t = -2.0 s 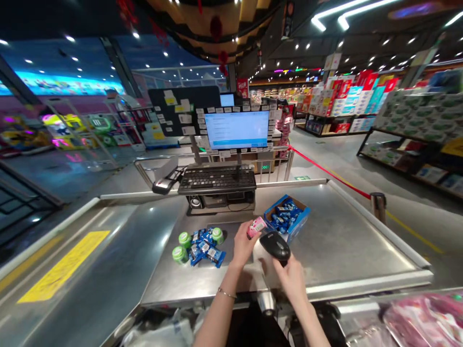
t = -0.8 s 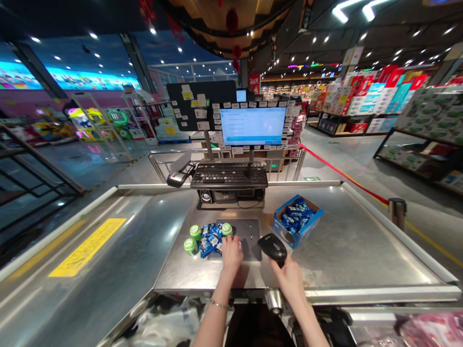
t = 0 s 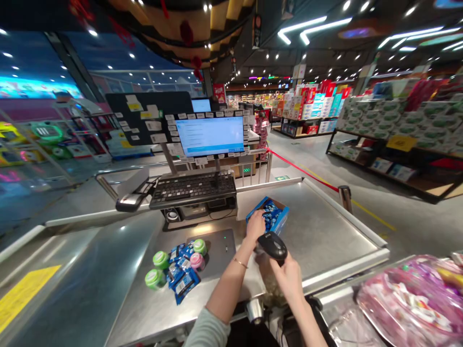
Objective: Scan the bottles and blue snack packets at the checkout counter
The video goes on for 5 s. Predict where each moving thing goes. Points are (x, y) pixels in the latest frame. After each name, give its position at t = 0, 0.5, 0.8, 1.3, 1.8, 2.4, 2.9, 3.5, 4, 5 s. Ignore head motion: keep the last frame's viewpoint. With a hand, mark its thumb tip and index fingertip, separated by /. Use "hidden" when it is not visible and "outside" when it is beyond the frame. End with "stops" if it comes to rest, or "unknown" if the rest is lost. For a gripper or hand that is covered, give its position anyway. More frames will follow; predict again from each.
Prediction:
black handheld barcode scanner: (273, 246) (285, 246) (284, 246) (267, 251) (255, 255) (252, 256) (252, 255) (274, 246) (285, 245) (262, 255)
blue snack packet: hidden hidden hidden (244, 233) (234, 242) (232, 243) (219, 250) (211, 254) stops
left hand: (261, 220)/(264, 214) (267, 216)/(265, 215) (267, 219)/(264, 211) (246, 240)/(239, 224) (236, 248)/(230, 233) (234, 248)/(229, 234) (220, 251)/(215, 248) (267, 222)/(266, 216) (279, 223)/(278, 218) (246, 244)/(241, 227)
right hand: (272, 255)/(274, 252) (285, 255)/(287, 252) (284, 255)/(286, 251) (267, 261)/(269, 257) (256, 266)/(257, 261) (254, 266)/(256, 260) (255, 266)/(256, 260) (273, 254)/(275, 252) (286, 253)/(287, 253) (263, 266)/(264, 261)

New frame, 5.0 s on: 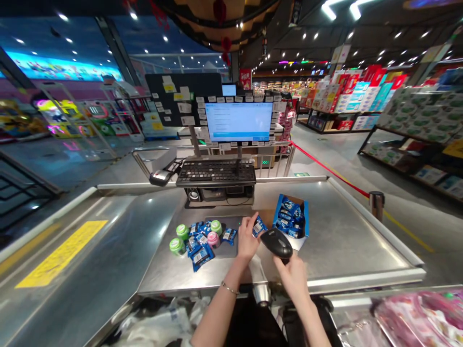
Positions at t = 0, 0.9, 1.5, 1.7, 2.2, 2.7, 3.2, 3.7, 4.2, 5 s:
black handheld barcode scanner: (276, 244) (272, 245) (286, 242) (298, 239) (309, 242) (311, 242) (287, 242) (273, 244) (266, 247) (292, 243)
blue snack packet: (259, 227) (248, 226) (228, 244) (223, 240) stops
blue snack packet: hidden hidden hidden hidden hidden hidden (265, 221) (256, 224) (239, 255) (223, 251)
left hand: (261, 231)/(257, 214) (252, 231)/(246, 218) (244, 234)/(247, 226) (281, 226)/(286, 224) (287, 221)/(282, 217) (286, 221)/(287, 217) (270, 227)/(263, 214) (256, 229)/(252, 216) (240, 258)/(238, 247) (272, 232)/(276, 225)
right hand: (277, 254)/(278, 250) (273, 255)/(274, 251) (285, 249)/(287, 246) (296, 247)/(298, 245) (307, 248)/(310, 246) (308, 249)/(312, 245) (288, 251)/(289, 246) (273, 254)/(276, 246) (267, 256)/(269, 251) (292, 250)/(293, 248)

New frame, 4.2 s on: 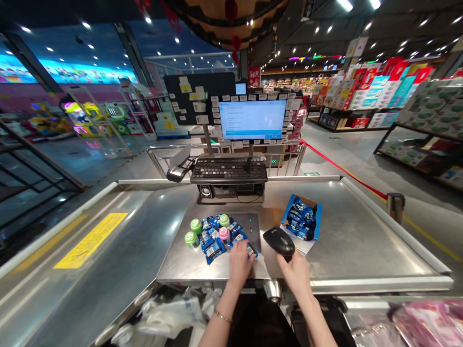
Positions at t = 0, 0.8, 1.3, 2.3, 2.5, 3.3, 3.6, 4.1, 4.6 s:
black handheld barcode scanner: (279, 242) (305, 239) (327, 242) (296, 242) (286, 244) (273, 244) (273, 245) (274, 245) (277, 243)
blue snack packet: (250, 250) (239, 239) stops
blue snack packet: hidden hidden hidden (265, 219) (258, 221) (258, 225) (259, 224) (258, 223) (254, 223)
left hand: (251, 252)/(249, 242) (284, 228)/(289, 222) (305, 228)/(304, 228) (268, 225)/(257, 211) (257, 220)/(251, 212) (263, 228)/(252, 210) (263, 229)/(253, 210) (264, 228)/(252, 209) (258, 229)/(249, 213)
right hand: (280, 250)/(281, 246) (305, 246)/(306, 244) (327, 246)/(327, 246) (297, 252)/(296, 245) (287, 253)/(286, 247) (277, 255)/(275, 247) (277, 254)/(275, 244) (279, 256)/(276, 245) (280, 255)/(280, 250)

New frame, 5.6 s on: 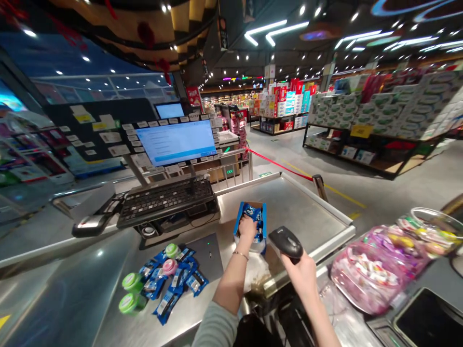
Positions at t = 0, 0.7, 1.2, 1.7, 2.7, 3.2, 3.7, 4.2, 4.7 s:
black handheld barcode scanner: (286, 243) (283, 245) (264, 248) (229, 265) (229, 266) (241, 257) (268, 243) (274, 242) (261, 248)
blue snack packet: hidden hidden (239, 236) (210, 256) (197, 281) (173, 295) (175, 290) stops
left hand: (256, 223)/(249, 218) (257, 228)/(250, 222) (239, 242)/(230, 226) (210, 264)/(199, 253) (188, 273)/(185, 265) (189, 263)/(185, 253) (257, 240)/(258, 240) (258, 239)/(258, 233) (240, 236)/(230, 225)
right hand: (284, 251)/(286, 249) (282, 254)/(284, 249) (264, 259)/(268, 252) (232, 276)/(235, 265) (231, 275)/(234, 263) (242, 267)/(246, 258) (265, 253)/(271, 245) (272, 251)/(277, 244) (260, 258)/(264, 251)

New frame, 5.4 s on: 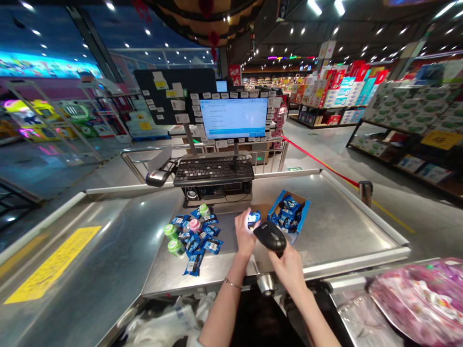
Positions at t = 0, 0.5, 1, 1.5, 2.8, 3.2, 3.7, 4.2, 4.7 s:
black handheld barcode scanner: (270, 237) (270, 237) (285, 232) (316, 230) (279, 239) (276, 239) (277, 237) (302, 230) (315, 235)
blue snack packet: (253, 221) (233, 241) (212, 235) (212, 239) stops
blue snack packet: hidden hidden hidden hidden (256, 219) (247, 221) (228, 239) stops
left hand: (257, 221)/(251, 209) (234, 240)/(229, 234) (215, 233)/(211, 228) (283, 217)/(284, 217) (248, 218)/(246, 215) (239, 220)/(238, 216) (229, 226)/(233, 222) (286, 216)/(289, 214) (283, 218)/(283, 218)
right hand: (272, 248)/(273, 237) (271, 246)/(274, 238) (286, 241)/(287, 235) (315, 237)/(316, 233) (283, 248)/(281, 242) (279, 249)/(278, 242) (278, 247)/(279, 240) (302, 238)/(303, 234) (313, 241)/(314, 236)

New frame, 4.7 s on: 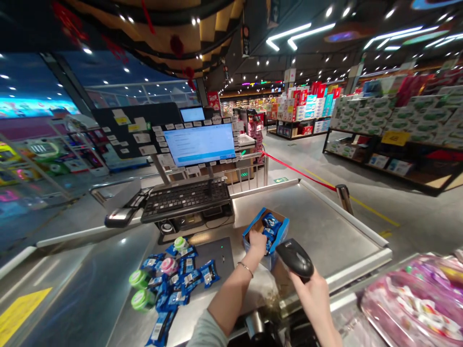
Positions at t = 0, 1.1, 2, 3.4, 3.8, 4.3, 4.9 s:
black handheld barcode scanner: (294, 259) (248, 281) (249, 281) (298, 256) (294, 257) (260, 277) (256, 274)
blue snack packet: hidden (226, 263) (210, 271) (192, 279) stops
blue snack packet: hidden hidden hidden (267, 234) (264, 231) (239, 255) (228, 256)
left hand: (266, 241)/(266, 241) (217, 266)/(223, 265) (214, 276)/(205, 268) (272, 241)/(269, 238) (266, 237)/(263, 226) (244, 258)/(240, 251) (231, 259)/(223, 253)
right hand: (292, 267)/(295, 260) (253, 296)/(253, 279) (252, 292)/(253, 280) (296, 264)/(299, 258) (293, 268)/(296, 260) (263, 292)/(264, 278) (257, 288)/(259, 276)

